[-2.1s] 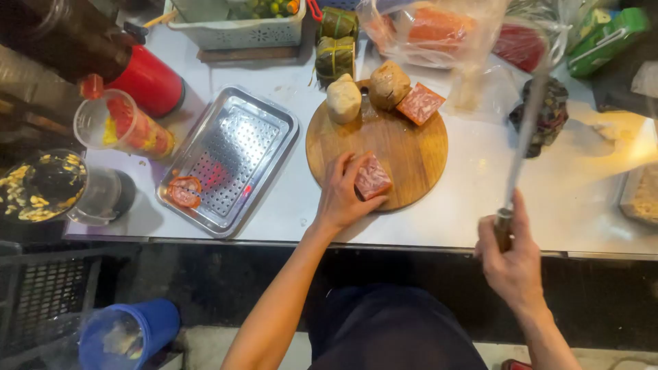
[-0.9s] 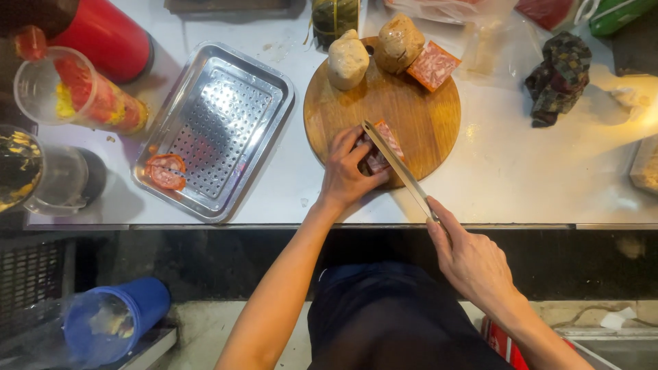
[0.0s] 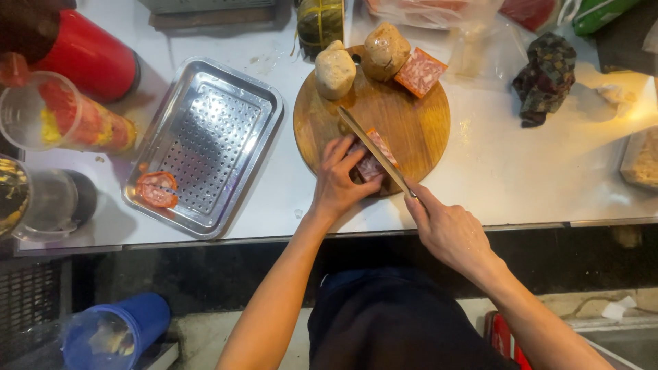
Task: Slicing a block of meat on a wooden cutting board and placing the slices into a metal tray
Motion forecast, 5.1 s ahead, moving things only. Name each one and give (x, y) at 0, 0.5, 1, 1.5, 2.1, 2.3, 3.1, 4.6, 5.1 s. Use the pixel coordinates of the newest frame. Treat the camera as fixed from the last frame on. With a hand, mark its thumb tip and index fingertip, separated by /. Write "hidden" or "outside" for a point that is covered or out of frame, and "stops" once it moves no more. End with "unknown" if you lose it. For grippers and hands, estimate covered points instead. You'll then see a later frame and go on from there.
kitchen knife with wooden handle: (385, 162) (393, 160) (388, 174) (385, 167) (396, 177) (383, 160) (388, 175) (380, 160) (386, 174)
right hand: (409, 203)/(405, 185) (424, 194)/(418, 185) (420, 219)/(411, 197) (410, 210)/(403, 189) (423, 216)/(416, 199) (407, 195)/(405, 181) (418, 217)/(410, 196) (407, 194)/(406, 184) (417, 213)/(409, 198)

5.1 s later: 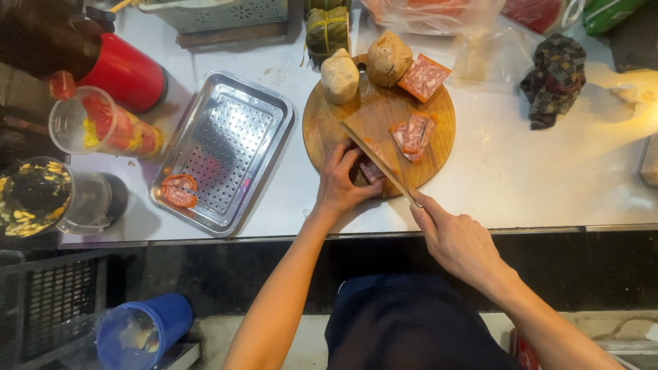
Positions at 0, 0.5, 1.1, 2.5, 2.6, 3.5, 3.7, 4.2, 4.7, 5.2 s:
kitchen knife with wooden handle: (389, 175) (376, 159) (401, 184) (394, 180) (379, 163) (404, 165) (387, 179) (391, 183) (386, 172) (382, 166)
right hand: (417, 212)/(411, 199) (401, 191)/(400, 184) (432, 220)/(427, 211) (421, 216)/(418, 198) (404, 194)/(405, 188) (435, 200)/(424, 187) (416, 216)/(410, 200) (421, 215)/(415, 204) (410, 202)/(408, 193) (410, 195)/(403, 188)

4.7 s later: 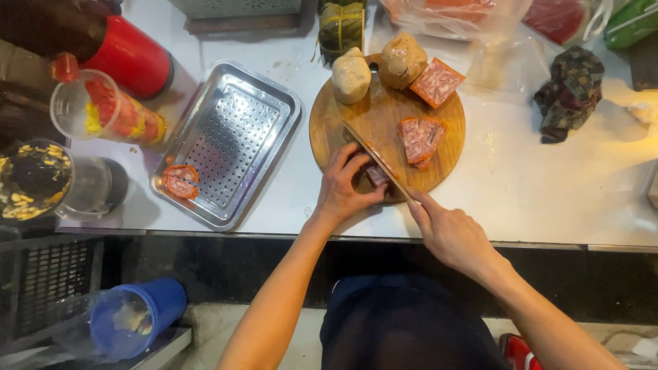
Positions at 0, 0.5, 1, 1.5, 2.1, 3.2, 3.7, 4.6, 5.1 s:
kitchen knife with wooden handle: (389, 174) (386, 167) (386, 176) (381, 170) (384, 169) (381, 176) (377, 167) (374, 162) (383, 177)
right hand: (412, 205)/(409, 196) (412, 199)/(405, 190) (416, 216)/(410, 201) (411, 206)/(407, 196) (411, 203)/(406, 196) (411, 215)/(406, 200) (403, 199)/(399, 192) (398, 192)/(397, 188) (413, 216)/(406, 200)

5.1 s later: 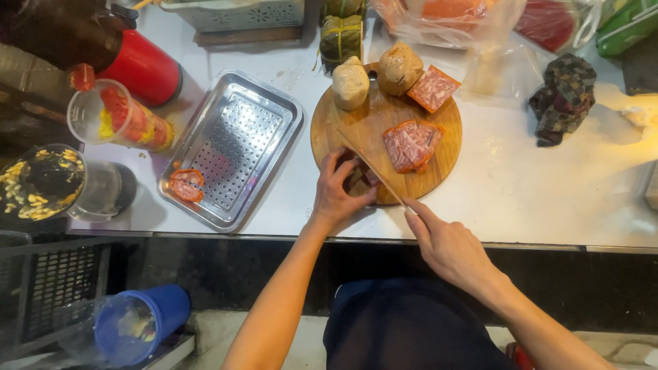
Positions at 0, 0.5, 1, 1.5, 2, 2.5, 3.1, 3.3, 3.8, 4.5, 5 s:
kitchen knife with wooden handle: (382, 181) (389, 189) (389, 184) (379, 172) (388, 181) (388, 189) (376, 171) (386, 184) (400, 168) (385, 188) (391, 191)
right hand: (412, 218)/(405, 204) (421, 224)/(414, 212) (416, 211)/(407, 204) (403, 203)/(398, 196) (416, 212)/(406, 203) (420, 226)/(411, 213) (403, 198)/(395, 193) (412, 213)/(402, 204) (422, 202)/(412, 198) (413, 221)/(404, 210) (420, 224)/(410, 216)

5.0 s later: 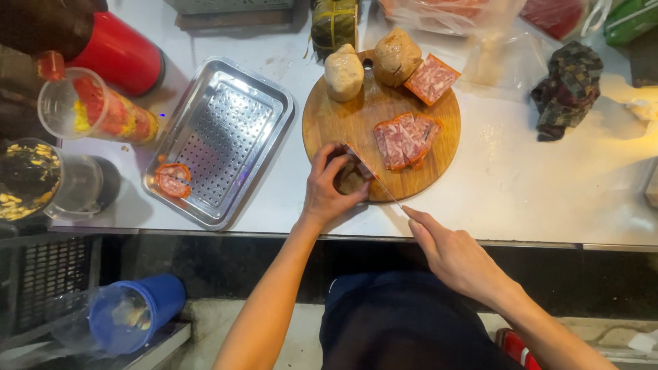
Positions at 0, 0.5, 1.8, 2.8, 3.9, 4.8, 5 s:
kitchen knife with wooden handle: (385, 189) (384, 186) (371, 175) (357, 159) (392, 172) (407, 166) (389, 174)
block of marbled pink meat: (360, 165) (359, 165) (359, 164) (358, 165) (349, 162) (359, 149) (346, 150)
left hand: (368, 183)/(350, 160) (365, 184)/(350, 159) (366, 184)/(349, 159) (366, 185)/(351, 161) (364, 172)/(345, 172) (367, 159)/(357, 157) (354, 161)/(347, 159)
right hand: (414, 224)/(404, 214) (409, 216)/(399, 210) (404, 216)/(395, 207) (384, 195)/(378, 196) (419, 217)/(409, 206) (429, 219)/(422, 207) (411, 223)/(404, 210)

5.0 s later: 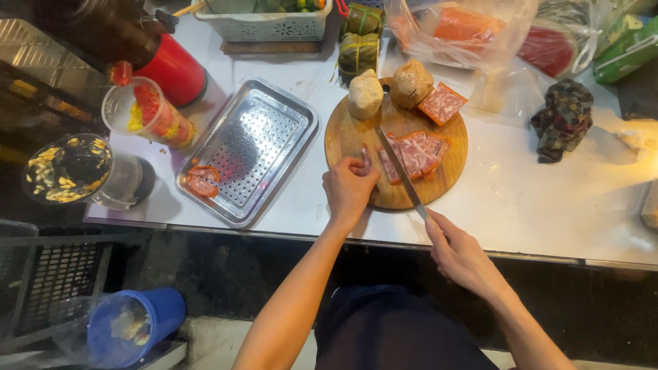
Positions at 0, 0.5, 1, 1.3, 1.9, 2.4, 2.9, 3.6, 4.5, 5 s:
kitchen knife with wooden handle: (405, 179) (390, 178) (383, 176) (381, 174) (388, 172) (402, 164) (464, 211) (354, 219) (295, 210) (276, 210)
bunch of marbled meat slices: (413, 156) (413, 156) (413, 156) (413, 156) (413, 156) (413, 156) (425, 150) (318, 156) (243, 191) (241, 189)
left hand: (373, 168)/(366, 167) (372, 172)/(370, 173) (372, 175)/(373, 174) (371, 175)/(372, 175) (375, 171)/(374, 169) (382, 162)/(376, 158) (449, 150)/(413, 123) (327, 164)/(320, 141) (241, 199)/(221, 177) (225, 196)/(222, 191)
right hand: (426, 221)/(418, 214) (408, 218)/(404, 211) (406, 212)/(399, 205) (404, 213)/(397, 207) (408, 212)/(403, 203) (421, 211)/(415, 202) (477, 236)/(468, 252) (363, 224)/(367, 242) (315, 227)/(311, 232) (295, 235)/(298, 225)

